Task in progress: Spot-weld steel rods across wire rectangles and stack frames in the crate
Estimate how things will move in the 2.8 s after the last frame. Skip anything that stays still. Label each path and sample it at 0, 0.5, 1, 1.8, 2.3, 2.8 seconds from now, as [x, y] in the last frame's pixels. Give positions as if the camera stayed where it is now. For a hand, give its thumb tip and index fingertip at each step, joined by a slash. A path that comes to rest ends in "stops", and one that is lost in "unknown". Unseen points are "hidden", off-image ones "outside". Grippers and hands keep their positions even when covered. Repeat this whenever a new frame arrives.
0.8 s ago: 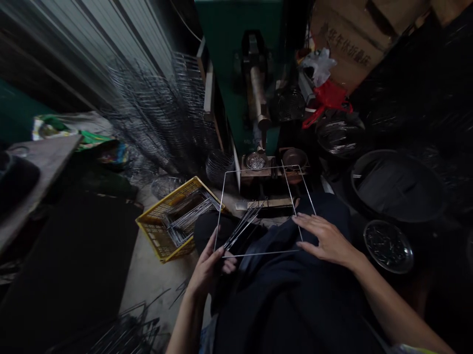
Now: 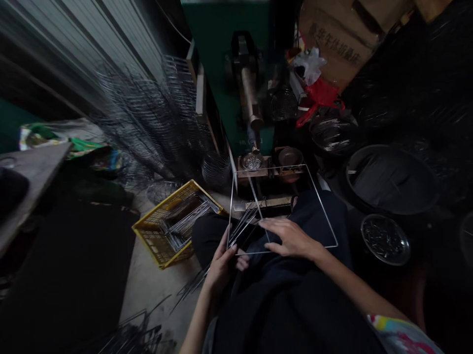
rectangular wire frame: [282, 208] [275, 199] [272, 200] [272, 194] [261, 156] [249, 123]
straight steel rod: [259, 208] [277, 197] [271, 199] [272, 197] [260, 155] [248, 122]
left hand: [238, 245]/[229, 229] [237, 240]/[227, 223] [235, 248]/[222, 229] [236, 244]/[224, 226] [234, 195]/[221, 180] [225, 156]/[215, 147]
right hand: [269, 247]/[259, 225] [284, 240]/[278, 215] [283, 248]/[272, 223] [285, 242]/[274, 217] [270, 192]/[266, 169] [264, 153]/[263, 134]

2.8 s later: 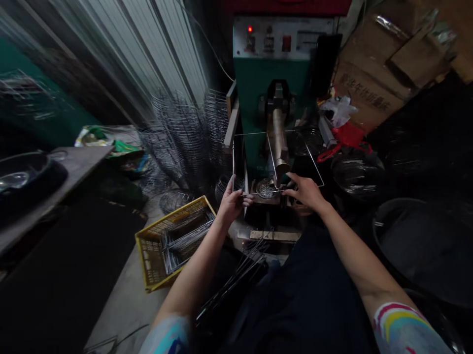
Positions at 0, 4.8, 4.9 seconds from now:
rectangular wire frame: [273, 160] [290, 227] [284, 219]
right hand: [284, 192]/[285, 173] [346, 228]/[341, 223] [320, 220]/[317, 220]

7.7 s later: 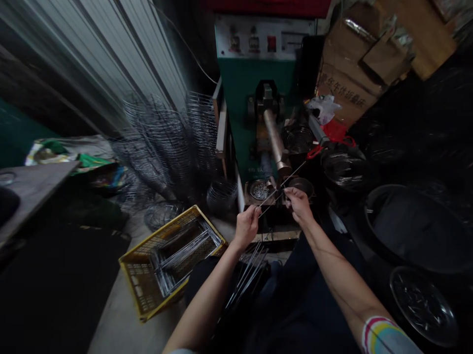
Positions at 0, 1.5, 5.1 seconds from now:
left hand: [260, 208]/[261, 216] [175, 292]/[176, 300] [260, 331]/[249, 297]
right hand: [284, 189]/[285, 193] [289, 262]/[290, 261] [388, 239]/[381, 229]

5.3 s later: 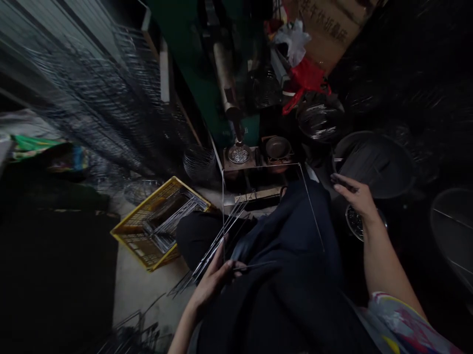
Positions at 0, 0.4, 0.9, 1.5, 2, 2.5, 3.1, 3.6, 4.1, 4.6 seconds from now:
rectangular wire frame: [270, 213] [258, 201] [261, 200] [262, 199] [263, 197] [260, 195] [256, 198] [261, 194] [263, 201] [275, 207]
straight steel rod: [334, 165] [334, 156] [261, 192] [269, 189] [252, 195] [253, 193] [255, 193] [259, 192] [265, 198] [283, 201]
left hand: [232, 261]/[225, 238] [225, 258]/[215, 237] [224, 252]/[215, 231] [226, 249]/[217, 227] [223, 252]/[213, 226] [220, 252]/[209, 228] [221, 255]/[211, 230] [225, 255]/[215, 227] [226, 253]/[220, 226] [207, 185]/[223, 186]
right hand: [334, 186]/[334, 175] [341, 187]/[341, 171] [277, 234]/[265, 215] [275, 227]/[268, 209] [267, 243]/[255, 223] [270, 245]/[258, 225] [269, 242]/[258, 221] [272, 239]/[262, 222] [272, 241]/[265, 223] [287, 242]/[281, 224]

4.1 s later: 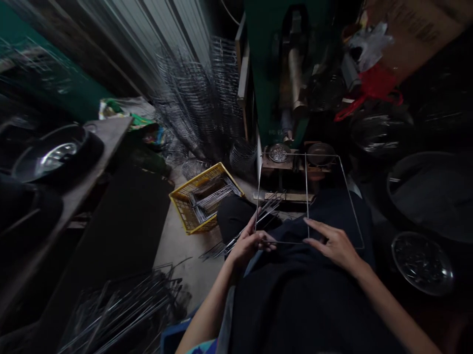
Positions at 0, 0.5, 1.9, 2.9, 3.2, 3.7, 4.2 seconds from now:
rectangular wire frame: [306, 199] [316, 208] [315, 202] [302, 190] [304, 188] [305, 192] [317, 203]
straight steel rod: [307, 197] [326, 204] [295, 192] [301, 185] [303, 185] [303, 190] [291, 204]
left hand: [264, 234]/[259, 211] [257, 172]/[268, 176] [279, 233]/[267, 215] [264, 232]/[253, 213] [265, 230]/[255, 210] [265, 233]/[255, 213] [271, 242]/[261, 220]
right hand: [307, 239]/[303, 220] [323, 246]/[320, 225] [308, 229]/[301, 211] [313, 237]/[303, 216] [315, 235]/[305, 215] [317, 241]/[307, 219] [320, 253]/[304, 227]

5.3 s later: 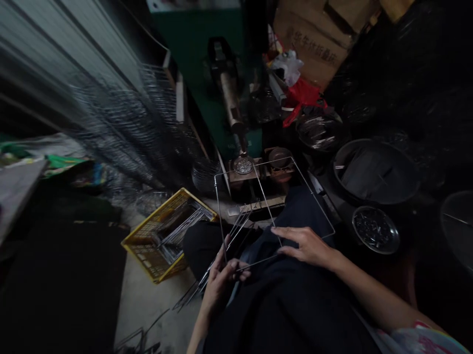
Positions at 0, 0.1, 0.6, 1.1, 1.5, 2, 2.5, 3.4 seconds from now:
rectangular wire frame: [271, 209] [268, 209] [260, 202] [261, 199] [260, 198] [259, 194] [261, 194] [227, 133]
straight steel rod: [268, 205] [264, 202] [260, 199] [259, 195] [259, 195] [259, 193] [258, 191] [226, 130]
left hand: [237, 260]/[228, 239] [233, 259]/[224, 238] [227, 259]/[217, 238] [229, 255]/[219, 233] [228, 255]/[218, 234] [229, 253]/[219, 232] [230, 252]/[220, 231] [206, 165]/[197, 155]
right hand: [280, 252]/[270, 230] [281, 252]/[270, 231] [279, 247]/[266, 230] [280, 242]/[266, 226] [280, 242]/[266, 224] [279, 241]/[266, 223] [278, 241]/[265, 223] [249, 152]/[249, 139]

